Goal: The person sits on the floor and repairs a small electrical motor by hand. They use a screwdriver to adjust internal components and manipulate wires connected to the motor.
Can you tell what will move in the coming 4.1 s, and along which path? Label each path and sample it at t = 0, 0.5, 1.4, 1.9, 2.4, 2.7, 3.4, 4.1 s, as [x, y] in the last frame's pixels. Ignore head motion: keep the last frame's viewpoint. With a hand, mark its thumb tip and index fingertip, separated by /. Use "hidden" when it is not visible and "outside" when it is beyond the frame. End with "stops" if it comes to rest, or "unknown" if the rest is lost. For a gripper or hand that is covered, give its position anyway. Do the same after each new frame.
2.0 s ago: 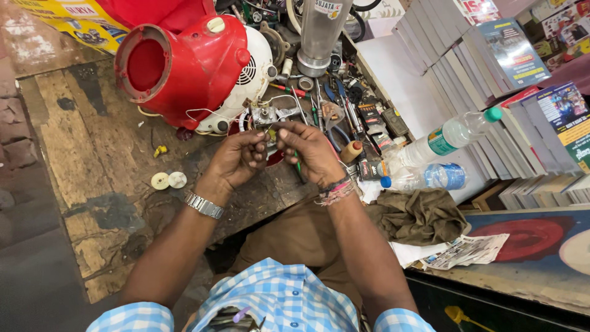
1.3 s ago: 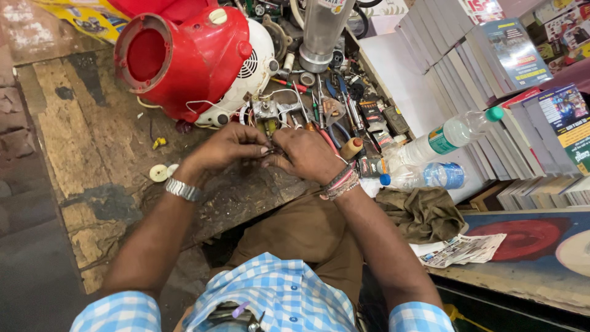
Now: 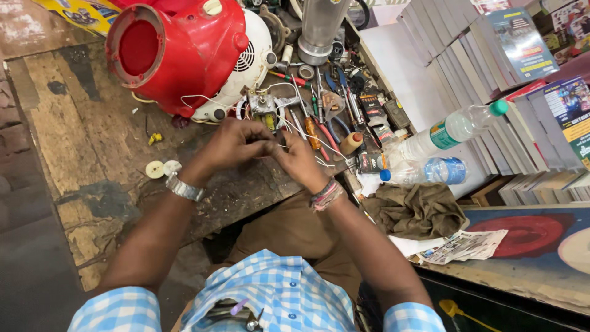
small electric motor with white wires and red base: [265, 114] [265, 114] [269, 125] stops
small green-handled blade tool: hidden [294, 186] [272, 193] [271, 194] [289, 138] hidden hidden hidden
left hand: [270, 147]/[270, 144] [265, 143]/[267, 137] [255, 132]/[261, 123] [258, 134]/[253, 128] [258, 130]/[259, 124] [260, 135]/[256, 131] [261, 133]/[252, 121] [261, 131]/[252, 121]
right hand: [266, 145]/[274, 147] [289, 136]/[292, 159] [261, 180]/[263, 185] [261, 181]/[261, 185] [287, 153]/[290, 145] [286, 134]/[278, 119] [286, 136]/[277, 122] [280, 135]/[274, 118]

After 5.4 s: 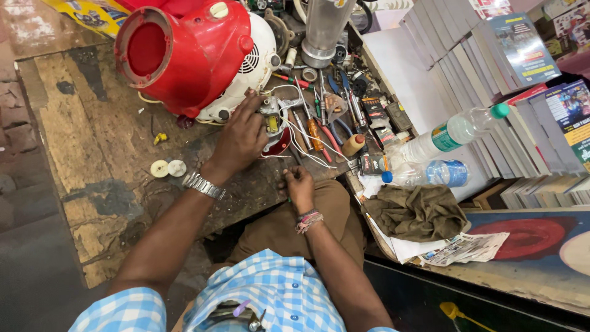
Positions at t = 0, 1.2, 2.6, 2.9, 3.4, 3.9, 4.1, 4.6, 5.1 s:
left hand: [263, 126]/[260, 121] [259, 136]/[263, 130] [218, 120]/[263, 132] [224, 123]/[266, 133] [218, 121]/[268, 132] [214, 120]/[270, 131] [213, 121]/[268, 131] stops
right hand: [283, 165]/[284, 168] [306, 137]/[309, 130] [273, 142]/[274, 134] [279, 138]/[281, 131] [276, 141]/[277, 134] stops

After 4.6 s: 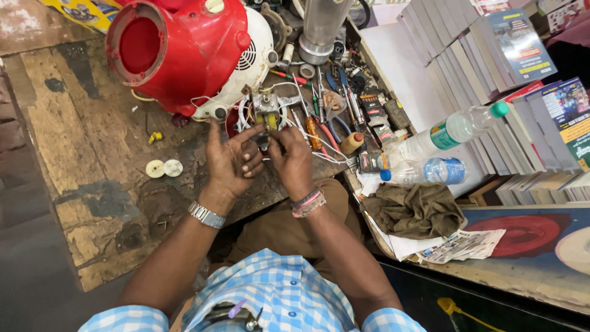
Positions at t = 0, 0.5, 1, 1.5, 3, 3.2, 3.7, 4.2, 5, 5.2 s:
left hand: [208, 120]/[265, 129] [207, 121]/[263, 131] [205, 120]/[263, 131] [205, 120]/[263, 132] [253, 129]/[261, 120] [252, 128]/[260, 120] [250, 130]/[260, 113] [249, 132]/[263, 120] [251, 142]/[256, 124] [254, 151]/[255, 129]
right hand: [273, 138]/[275, 131] [274, 139]/[275, 132] [273, 138]/[274, 133] [269, 142]/[270, 137] [278, 133]/[267, 122] [276, 131]/[268, 123] [277, 138]/[276, 132] [275, 131]/[271, 124] [274, 134]/[279, 130] [269, 133]/[276, 130]

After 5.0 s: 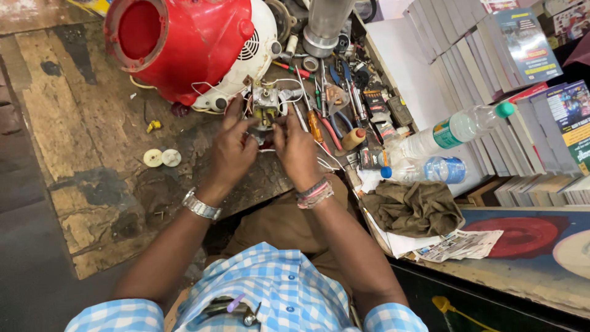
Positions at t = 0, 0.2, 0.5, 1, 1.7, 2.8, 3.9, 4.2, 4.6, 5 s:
left hand: [251, 135]/[257, 116] [253, 144]/[256, 121] [257, 147]/[259, 118] [246, 148]/[258, 118] [244, 147]/[259, 118] [267, 112]/[266, 83] [275, 158]/[269, 139] [262, 135]/[260, 131] [264, 130]/[259, 129] [267, 130]/[261, 132]
right hand: [275, 127]/[279, 123] [270, 126]/[277, 123] [269, 126]/[276, 123] [268, 129]/[274, 126] [271, 127]/[276, 124] [285, 177]/[296, 159] [282, 147]/[280, 139] [285, 130]/[286, 123] [276, 133]/[279, 117] [278, 133]/[275, 116]

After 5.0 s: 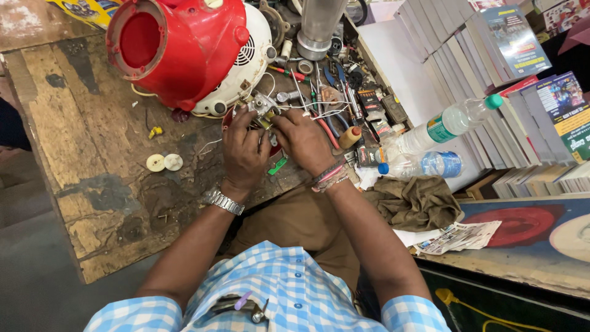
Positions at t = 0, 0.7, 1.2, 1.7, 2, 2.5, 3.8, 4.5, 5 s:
right hand: [276, 134]/[273, 118] [276, 134]/[274, 121] [269, 117]/[281, 119] [293, 132]/[281, 118] [294, 135]/[280, 120] [295, 134]/[281, 118] [288, 118]/[292, 110] [287, 132]/[280, 118] [293, 124]/[286, 108]

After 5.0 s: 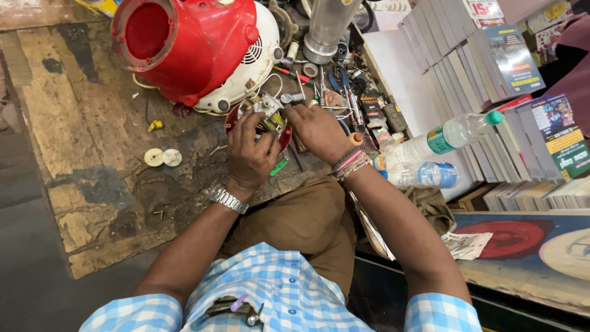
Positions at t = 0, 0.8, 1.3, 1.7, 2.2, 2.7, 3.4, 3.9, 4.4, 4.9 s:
right hand: [295, 126]/[289, 109] [276, 120]/[287, 119] [290, 134]/[279, 119] [288, 133]/[283, 120] [292, 131]/[288, 119] [278, 126]/[288, 123] [285, 120]/[289, 123] [292, 133]/[284, 120] [285, 124]/[288, 123] [293, 134]/[284, 121]

